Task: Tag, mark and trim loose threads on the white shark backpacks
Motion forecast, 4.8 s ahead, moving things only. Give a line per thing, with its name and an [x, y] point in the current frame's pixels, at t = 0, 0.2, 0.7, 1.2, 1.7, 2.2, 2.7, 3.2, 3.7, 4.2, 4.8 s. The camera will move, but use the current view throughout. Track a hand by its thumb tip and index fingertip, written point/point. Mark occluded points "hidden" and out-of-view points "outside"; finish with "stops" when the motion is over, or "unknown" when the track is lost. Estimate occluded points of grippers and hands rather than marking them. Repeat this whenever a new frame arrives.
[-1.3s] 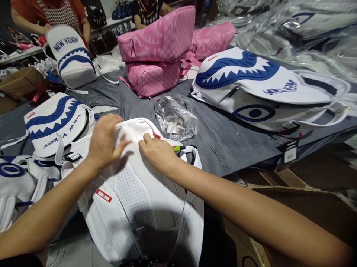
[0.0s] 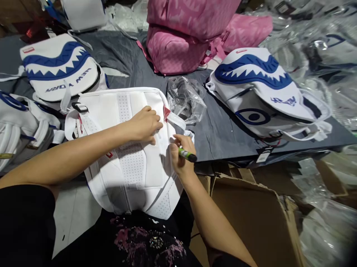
white shark backpack: [129, 148] [128, 146] [124, 140] [122, 138] [120, 139] [122, 140] [131, 156] [132, 171] [144, 199] [145, 179] [145, 175]
green pen-shaped tool with black end: [186, 154] [190, 149] [181, 141] [180, 139] [184, 140] [179, 139] [176, 140] [196, 161] [163, 184] [143, 185] [159, 171]
left hand: [155, 143]/[155, 131] [160, 142]/[156, 136] [159, 141]/[155, 142] [158, 141]/[155, 140] [157, 142]/[152, 142] [157, 141]/[153, 141] [157, 141]/[153, 139] [153, 143]/[142, 129] [137, 171]/[129, 165] [130, 144]/[137, 115] [137, 148]/[149, 125]
right hand: [171, 141]/[171, 139] [174, 139]/[174, 139] [164, 132]/[165, 142] [162, 131]/[165, 141] [165, 130]/[167, 141] [162, 131]/[164, 142] [161, 132]/[161, 142] [174, 146]/[175, 136] [144, 169]/[140, 156] [132, 173]/[125, 168] [145, 166]/[146, 152]

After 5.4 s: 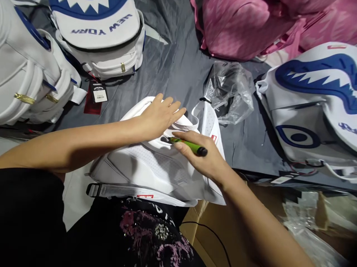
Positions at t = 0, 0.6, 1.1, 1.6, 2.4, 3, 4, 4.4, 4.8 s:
white shark backpack: [159, 156] [160, 154] [159, 152] [157, 152] [157, 151] [166, 156] [170, 159] stops
green pen-shaped tool with black end: [188, 146] [182, 146] [178, 146] [175, 145] [173, 145] [162, 148] [149, 149] [134, 154] [135, 149]
left hand: [167, 128]/[184, 111] [167, 126]/[185, 111] [169, 127]/[186, 112] [170, 126]/[185, 112] [169, 127]/[186, 112] [142, 134]/[176, 106] [127, 124]/[158, 96] [118, 128]/[127, 86] [119, 127]/[129, 85]
right hand: [173, 143]/[171, 136] [177, 147]/[168, 140] [177, 146]/[166, 142] [171, 146]/[165, 141] [169, 143]/[164, 139] [157, 147]/[151, 139] [145, 150]/[140, 144] [132, 154]/[129, 152] [133, 150]/[130, 146]

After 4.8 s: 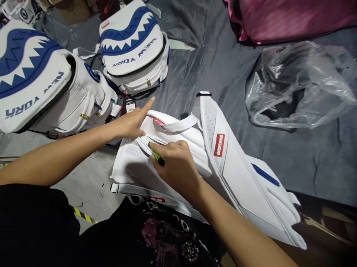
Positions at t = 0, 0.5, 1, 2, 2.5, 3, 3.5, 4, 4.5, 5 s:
white shark backpack: [195, 171] [194, 168] [188, 167] [181, 164] [164, 162] [177, 161] [171, 165] [168, 174] [162, 170] [160, 172]
green pen-shaped tool with black end: [156, 155] [167, 149] [161, 147] [159, 146] [341, 128] [315, 119] [279, 127] [240, 135] [197, 145] [181, 132]
small dark red tag card: hidden hidden hidden hidden hidden hidden [305, 99] [162, 135] [156, 143] hidden
left hand: [144, 134]/[152, 98] [146, 133]/[156, 97] [151, 135]/[163, 98] [147, 132]/[164, 104] [148, 128]/[160, 105] [147, 129]/[159, 106] [150, 132]/[161, 105] [143, 134]/[135, 109] [141, 149]/[136, 122] [140, 150]/[135, 124]
right hand: [154, 155]/[152, 152] [163, 149]/[158, 140] [155, 146]/[153, 139] [153, 147]/[150, 141] [292, 117]/[271, 108] [276, 110]/[273, 109] [315, 99]/[314, 99] [172, 136]/[164, 134] [161, 144]/[161, 146] [154, 144]/[153, 145]

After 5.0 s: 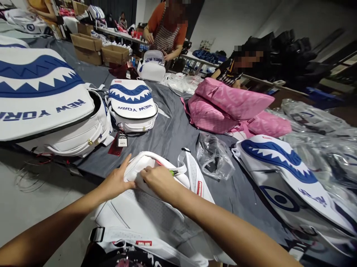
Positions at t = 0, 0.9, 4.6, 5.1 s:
white shark backpack: [153, 208] [171, 206] [160, 54] [160, 54]
white shark backpack: [132, 105] [132, 105] hidden [146, 172]
green pen-shaped tool with black end: [173, 172] [212, 216] hidden [195, 212]
left hand: [136, 183]/[133, 157] [214, 186]/[208, 152] unknown
right hand: [151, 179]/[149, 180] [199, 218]/[191, 203] unknown

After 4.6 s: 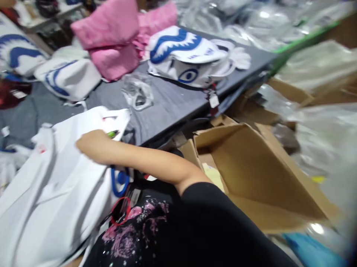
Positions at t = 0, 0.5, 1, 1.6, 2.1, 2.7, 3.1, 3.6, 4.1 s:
white shark backpack: hidden [103, 156] [106, 154] [104, 161] [107, 156] [113, 156] [109, 152] [106, 156] [102, 154]
green pen-shaped tool with black end: hidden [131, 145] [136, 135] [129, 131] [127, 129] [117, 123] [110, 119] [99, 113] [120, 123]

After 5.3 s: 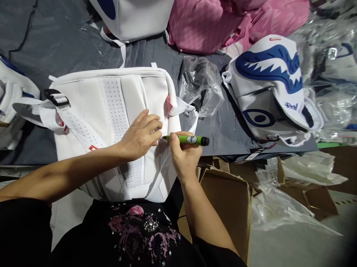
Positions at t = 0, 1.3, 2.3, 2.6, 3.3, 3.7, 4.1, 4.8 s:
white shark backpack: [117, 133] [117, 136] [119, 129] [122, 134] [138, 186] [148, 205] [144, 174] [140, 166]
green pen-shaped tool with black end: [187, 139] [186, 135] [185, 128] [183, 132] [206, 190] [161, 182] [156, 180] [165, 153]
left hand: [159, 140]/[157, 140] [158, 139]/[157, 138] [158, 139]/[155, 138] [158, 139]/[157, 137] [165, 156]/[159, 145] [130, 155]/[138, 149] [142, 136]/[162, 104] [146, 133]/[162, 107]
right hand: [172, 135]/[172, 138] [171, 130]/[170, 137] [167, 128]/[169, 136] [168, 130]/[169, 137] [184, 172]/[209, 175] [154, 170]/[143, 168] [146, 174]/[142, 171] [154, 157]/[148, 147]

